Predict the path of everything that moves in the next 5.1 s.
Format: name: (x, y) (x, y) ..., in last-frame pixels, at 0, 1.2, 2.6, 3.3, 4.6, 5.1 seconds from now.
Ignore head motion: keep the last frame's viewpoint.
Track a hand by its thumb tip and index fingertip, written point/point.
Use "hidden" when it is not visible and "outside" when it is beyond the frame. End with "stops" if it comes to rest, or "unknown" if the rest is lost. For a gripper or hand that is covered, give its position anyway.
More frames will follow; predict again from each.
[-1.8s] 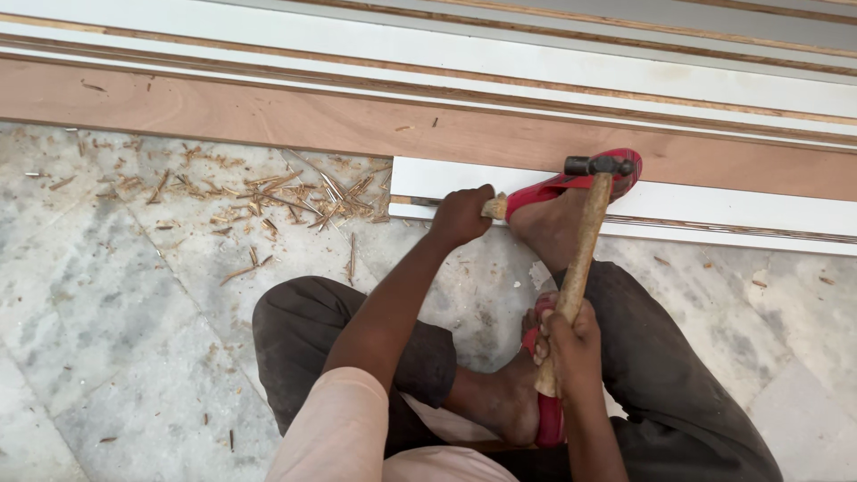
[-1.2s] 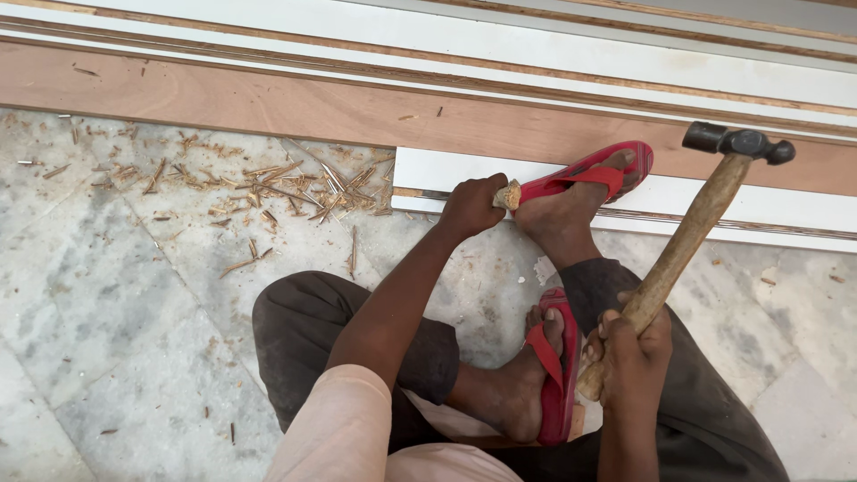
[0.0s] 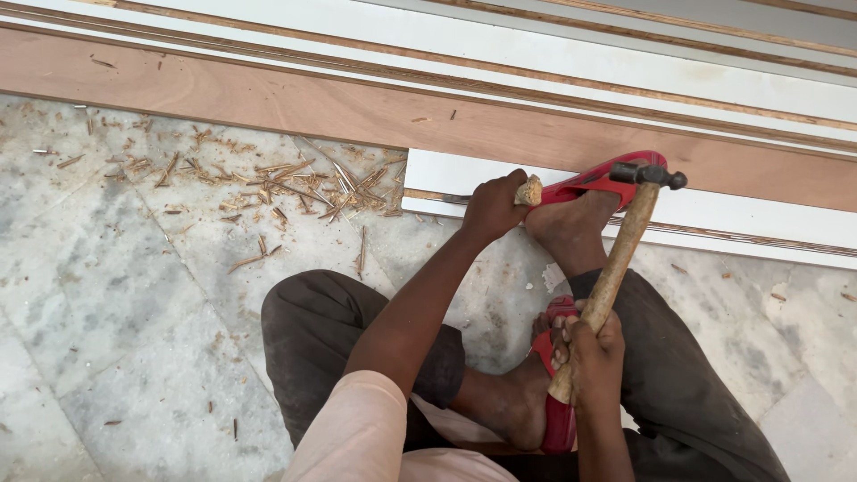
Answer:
ball-peen hammer with wooden handle: (616, 265) (531, 239) (595, 272) (582, 257) (554, 262) (642, 236)
chisel with wooden handle: (493, 197) (467, 177) (478, 203) (429, 174) (485, 190) (475, 190)
left hand: (528, 207)/(524, 184) (495, 189)/(490, 168) (500, 214)/(502, 200) (457, 183)/(460, 158) (509, 192)/(507, 181) (500, 196)/(500, 183)
right hand: (573, 321)/(577, 305) (526, 310)/(541, 286) (558, 323)/(561, 314) (548, 314)/(552, 305) (538, 310)/(545, 300) (594, 298)/(602, 283)

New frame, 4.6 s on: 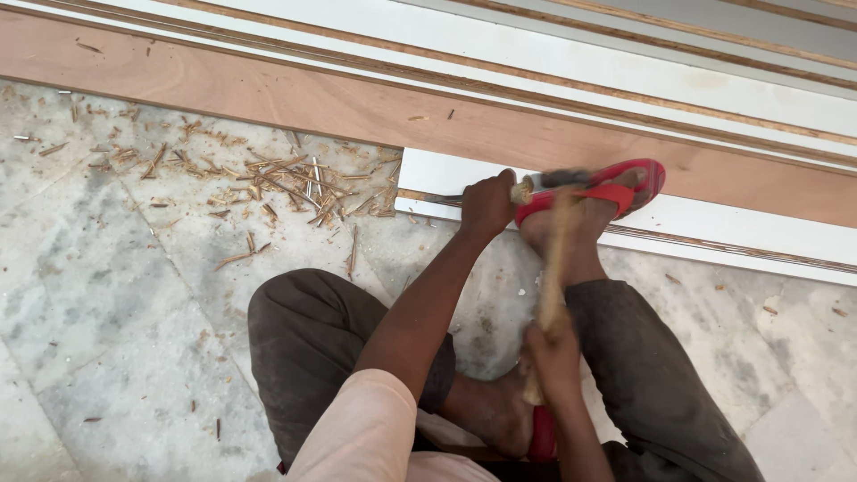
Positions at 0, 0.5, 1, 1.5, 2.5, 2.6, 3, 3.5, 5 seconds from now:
ball-peen hammer with wooden handle: (552, 274) (642, 253) (585, 258) (545, 273) (588, 259) (611, 258) (618, 257) (553, 277) (516, 285)
chisel with wooden handle: (483, 197) (473, 197) (478, 195) (468, 201) (456, 195) (462, 199) (490, 205) (484, 197) (413, 188)
left hand: (508, 200)/(506, 189) (499, 204)/(499, 191) (506, 198)/(503, 182) (494, 201)/(494, 187) (479, 202)/(479, 188) (493, 208)/(494, 196) (520, 219)/(519, 201) (517, 209)/(513, 192) (445, 195)/(441, 174)
right hand: (535, 323)/(541, 313) (592, 314)/(600, 298) (553, 317)/(561, 301) (524, 324)/(529, 310) (552, 316)/(557, 305) (567, 314)/(572, 303) (576, 318)/(581, 303) (533, 330)/(532, 323) (501, 334)/(501, 321)

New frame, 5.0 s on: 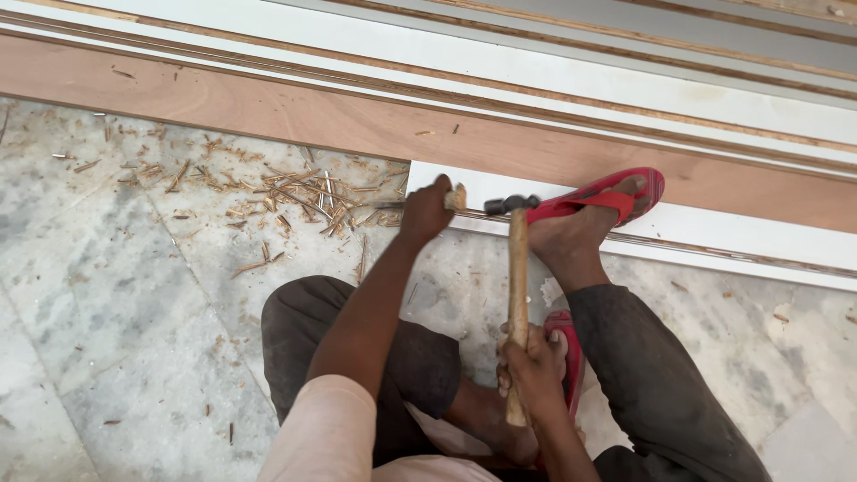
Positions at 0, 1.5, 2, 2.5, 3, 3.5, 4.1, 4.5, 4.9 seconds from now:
ball-peen hammer with wooden handle: (518, 295) (587, 276) (629, 268) (593, 262) (583, 295) (590, 289) (657, 282) (619, 292) (561, 299)
chisel with wooden handle: (420, 202) (484, 188) (496, 193) (500, 196) (517, 208) (514, 206) (510, 209) (501, 213) (452, 209)
left hand: (451, 209)/(447, 189) (518, 195)/(508, 189) (525, 205)/(518, 198) (525, 210)/(521, 201) (553, 217)/(548, 194) (544, 213)/(538, 192) (537, 220)/(532, 199) (533, 227)/(528, 206) (479, 217)/(477, 202)
right hand: (504, 342)/(504, 330) (542, 329)/(551, 321) (565, 322)/(587, 309) (553, 318)/(565, 311) (559, 335)/(563, 329) (564, 331)/(569, 319) (598, 328)/(609, 315) (580, 337)/(584, 324) (541, 337)/(543, 322)

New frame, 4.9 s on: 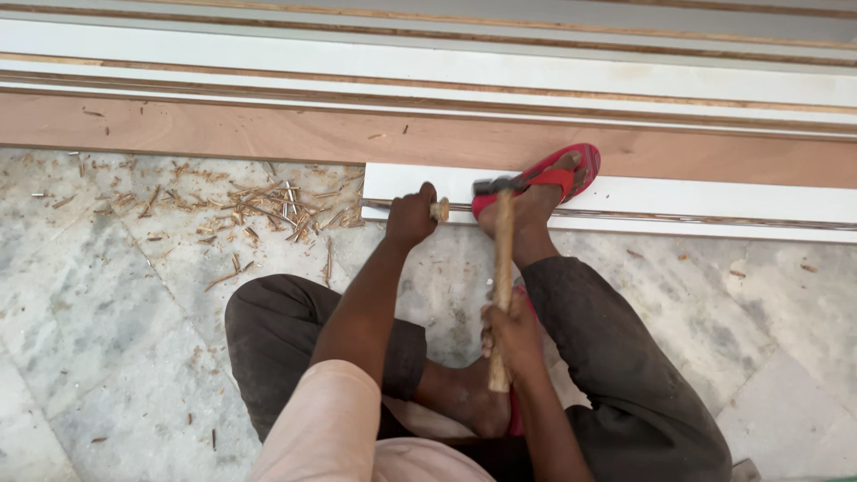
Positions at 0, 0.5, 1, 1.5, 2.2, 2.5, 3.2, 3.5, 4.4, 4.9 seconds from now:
ball-peen hammer with wooden handle: (502, 274) (556, 251) (553, 248) (553, 245) (512, 278) (514, 276) (523, 262) (507, 264) (539, 221) (506, 238)
chisel with wooden handle: (408, 209) (464, 208) (462, 204) (456, 206) (460, 204) (462, 203) (363, 164) (430, 177) (438, 189) (442, 185)
left hand: (434, 215)/(430, 200) (494, 219)/(488, 200) (489, 212)/(484, 191) (485, 216)/(479, 197) (487, 216)/(482, 195) (496, 213)/(487, 192) (385, 161)/(375, 141) (459, 178)/(451, 165) (464, 200)/(458, 185) (466, 196)/(460, 182)
right hand: (486, 311)/(490, 298) (527, 289)/(532, 277) (525, 293)/(531, 279) (521, 294)/(530, 280) (488, 324)/(493, 310) (492, 318)/(496, 307) (496, 306)/(500, 301) (485, 310)/(489, 299) (512, 277)/(517, 264) (493, 284)/(497, 275)

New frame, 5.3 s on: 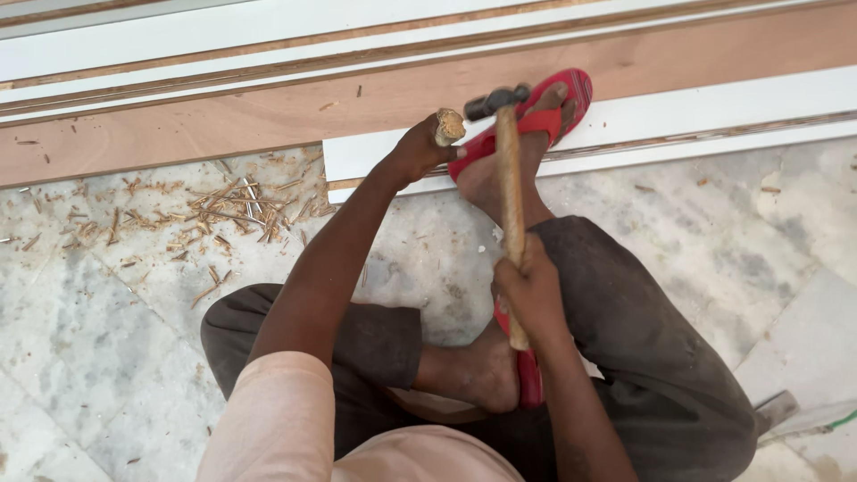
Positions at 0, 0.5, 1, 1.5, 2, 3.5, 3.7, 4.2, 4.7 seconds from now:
ball-peen hammer with wooden handle: (513, 208) (531, 196) (556, 192) (521, 201) (548, 187) (497, 212) (560, 176) (580, 176) (521, 205)
chisel with wooden handle: (439, 138) (444, 143) (439, 139) (444, 138) (439, 142) (427, 152) (412, 145) (443, 150) (445, 149)
left hand: (466, 154)/(460, 121) (464, 161)/(454, 121) (461, 152)/(455, 117) (466, 153)/(459, 123) (461, 157)/(453, 125) (445, 170)/(433, 146) (427, 162)/(416, 129) (463, 167)/(453, 128) (462, 169)/(457, 145)
right hand: (501, 264)/(502, 252) (505, 258)/(509, 246) (533, 247)/(538, 232) (511, 255)/(514, 243) (522, 252)/(526, 233) (492, 262)/(493, 247) (532, 242)/(538, 223) (543, 245)/(553, 228) (501, 259)/(509, 245)

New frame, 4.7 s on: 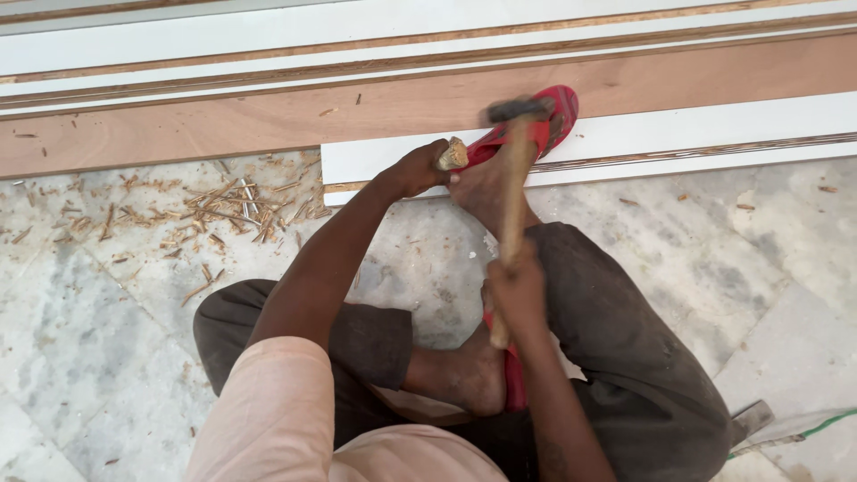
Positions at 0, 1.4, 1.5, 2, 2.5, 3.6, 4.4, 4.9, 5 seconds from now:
ball-peen hammer with wooden handle: (512, 214) (487, 220) (490, 222) (504, 216) (516, 206) (468, 255) (465, 266) (492, 257) (507, 241)
chisel with wooden handle: (441, 161) (430, 160) (426, 157) (433, 164) (430, 159) (324, 147) (362, 169) (422, 190) (423, 189)
left hand: (456, 180)/(452, 157) (451, 175)/(443, 136) (446, 172)/(440, 137) (452, 181)/(446, 146) (447, 176)/(441, 143) (351, 142)/(351, 141) (390, 172)/(389, 158) (451, 199)/(441, 181) (449, 197)/(440, 181)
right hand: (492, 265)/(499, 252) (480, 270)/(488, 255) (481, 271)/(483, 256) (493, 273)/(496, 259) (501, 261)/(504, 247) (466, 296)/(467, 287) (461, 307)/(464, 300) (480, 302)/(483, 291) (492, 292)/(494, 279)

